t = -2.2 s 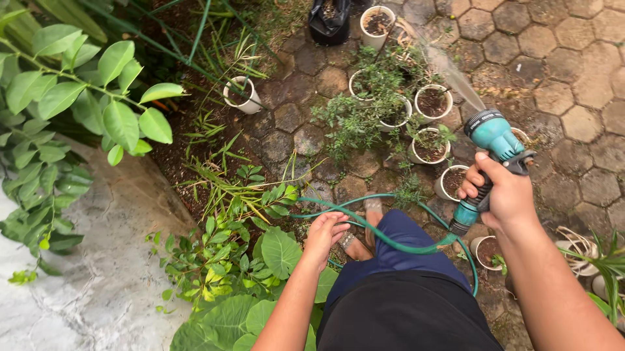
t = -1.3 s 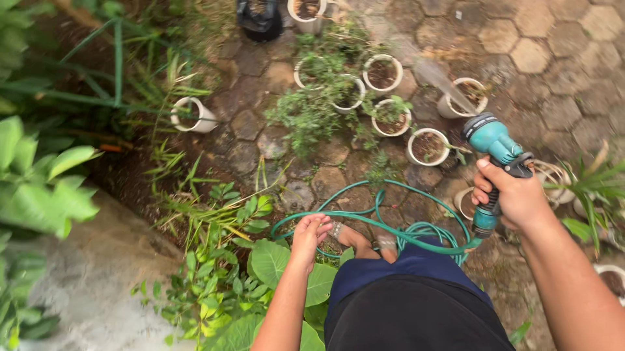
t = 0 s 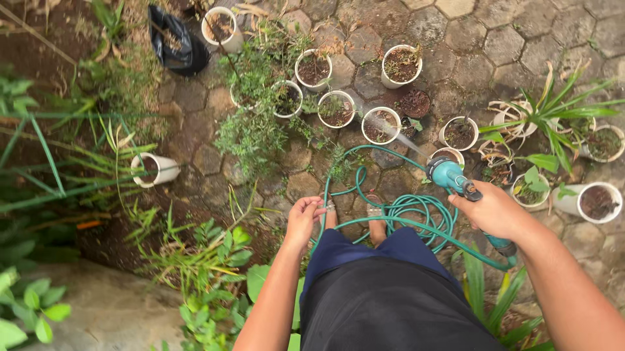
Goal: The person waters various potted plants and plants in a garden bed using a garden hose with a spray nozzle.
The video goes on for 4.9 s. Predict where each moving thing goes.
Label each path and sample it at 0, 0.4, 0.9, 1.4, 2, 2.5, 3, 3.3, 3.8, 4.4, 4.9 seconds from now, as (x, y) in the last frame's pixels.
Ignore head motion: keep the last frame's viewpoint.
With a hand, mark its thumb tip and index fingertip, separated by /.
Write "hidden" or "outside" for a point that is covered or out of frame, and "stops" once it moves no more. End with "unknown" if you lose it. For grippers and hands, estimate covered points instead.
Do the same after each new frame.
teal garden hose spray nozzle: (451, 177) (472, 165) (496, 176) (485, 208) (456, 231) (444, 232) (456, 235) (492, 232) (513, 213) (507, 216) (494, 228)
left hand: (313, 202)/(319, 199) (282, 183)/(288, 181) (315, 184)/(320, 182) (335, 187)/(339, 185) (323, 185)/(327, 184) (320, 189)/(324, 188) (333, 187)/(337, 187) (350, 184)/(354, 182) (395, 186)/(397, 184) (396, 186)/(399, 186) (387, 188)/(389, 187)
right hand: (451, 198)/(466, 209) (459, 185)/(465, 194) (485, 191)/(501, 194) (477, 223)/(485, 225) (453, 245)/(461, 244) (439, 247)/(444, 248) (450, 247)/(453, 254) (484, 243)/(482, 252) (507, 226)/(506, 236) (504, 228)/(505, 236) (490, 240)/(490, 247)

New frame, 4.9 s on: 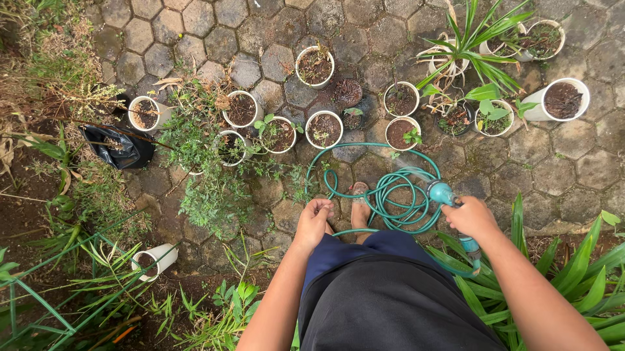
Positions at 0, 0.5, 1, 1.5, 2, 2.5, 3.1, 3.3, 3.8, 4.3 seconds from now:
teal garden hose spray nozzle: (443, 195) (443, 191) (461, 202) (458, 213) (473, 190) (486, 193) (516, 220) (525, 227) (591, 238) (575, 218)
left hand: (327, 206)/(330, 203) (328, 205)/(331, 201) (337, 204)/(340, 201) (352, 196)/(355, 192) (339, 198)/(343, 196) (337, 204)/(341, 201) (367, 194)/(370, 193) (372, 193)/(377, 191) (379, 187)/(385, 186) (361, 187)/(367, 185)
right hand: (443, 209)/(449, 214) (444, 205)/(449, 211) (456, 214)/(464, 224) (455, 225)/(464, 229) (468, 202)/(472, 212) (480, 205)/(482, 214) (506, 230)/(504, 239) (515, 237)/(513, 247) (573, 244)/(568, 249) (558, 224)/(554, 232)

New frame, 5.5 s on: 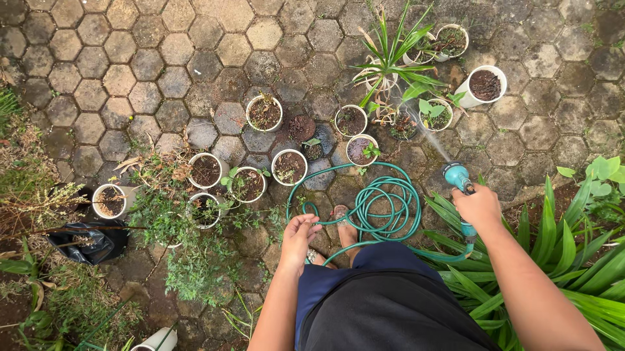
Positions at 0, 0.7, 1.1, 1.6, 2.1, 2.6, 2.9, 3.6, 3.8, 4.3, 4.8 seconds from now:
teal garden hose spray nozzle: (458, 177) (460, 172) (457, 172) (395, 174) (322, 182) (280, 227) (269, 236) (279, 227) (297, 225) (303, 242) (305, 247)
left hand: (308, 220)/(314, 216) (308, 223)/(313, 219) (308, 224)/(314, 220) (300, 229)/(305, 223) (276, 260)/(280, 252) (249, 292)/(252, 283) (234, 310)/(237, 300) (228, 322)/(232, 313) (228, 322)/(231, 313) (230, 311)/(234, 302) (236, 308)/(240, 300)
right hand: (455, 191)/(459, 199) (457, 186)/(464, 193) (454, 186)/(463, 192) (398, 187)/(405, 185) (329, 196)/(337, 190) (289, 241)/(297, 230) (280, 251)/(287, 241) (286, 243)/(293, 229) (305, 241)/(315, 231) (311, 258)/(318, 246) (312, 263)/(319, 248)

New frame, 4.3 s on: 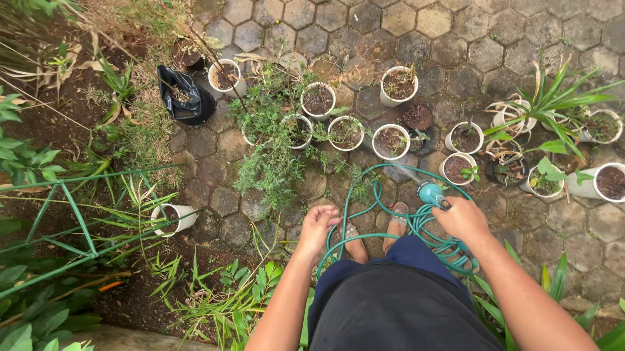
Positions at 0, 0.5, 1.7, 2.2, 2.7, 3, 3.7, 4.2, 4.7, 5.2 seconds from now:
teal garden hose spray nozzle: (432, 195) (430, 200) (400, 208) (397, 207) (398, 189) (396, 176) (402, 150) (398, 133) (392, 131) (384, 145)
left hand: (327, 212)/(331, 208) (333, 213)/(337, 209) (341, 215)/(343, 212) (332, 222)/(335, 219) (321, 315)/(321, 319) outside/(339, 350) outside/(385, 341) outside outside (331, 261)/(322, 263)
right hand: (435, 211)/(441, 207) (434, 216)/(440, 209) (407, 225)/(412, 219) (405, 224)/(409, 217) (404, 206)/(411, 203) (402, 191)/(407, 187) (411, 166)/(413, 159) (407, 148)/(406, 139) (403, 146)/(401, 138) (393, 158)/(390, 147)

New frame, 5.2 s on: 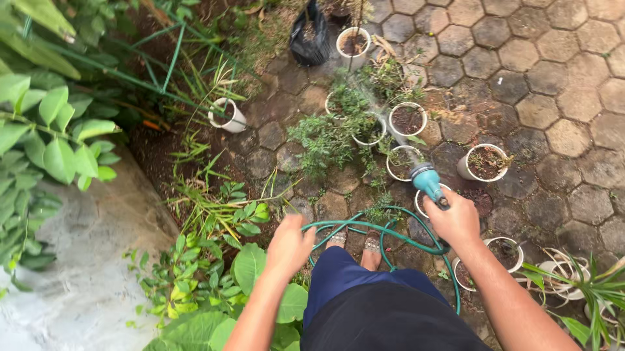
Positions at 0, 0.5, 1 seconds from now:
teal garden hose spray nozzle: (428, 183) (428, 187) (436, 204)
left hand: (311, 231)/(303, 227) (347, 219)/(346, 213) (344, 216)/(343, 209)
right hand: (426, 199)/(432, 190) (427, 203)/(431, 200) (437, 223)/(443, 215)

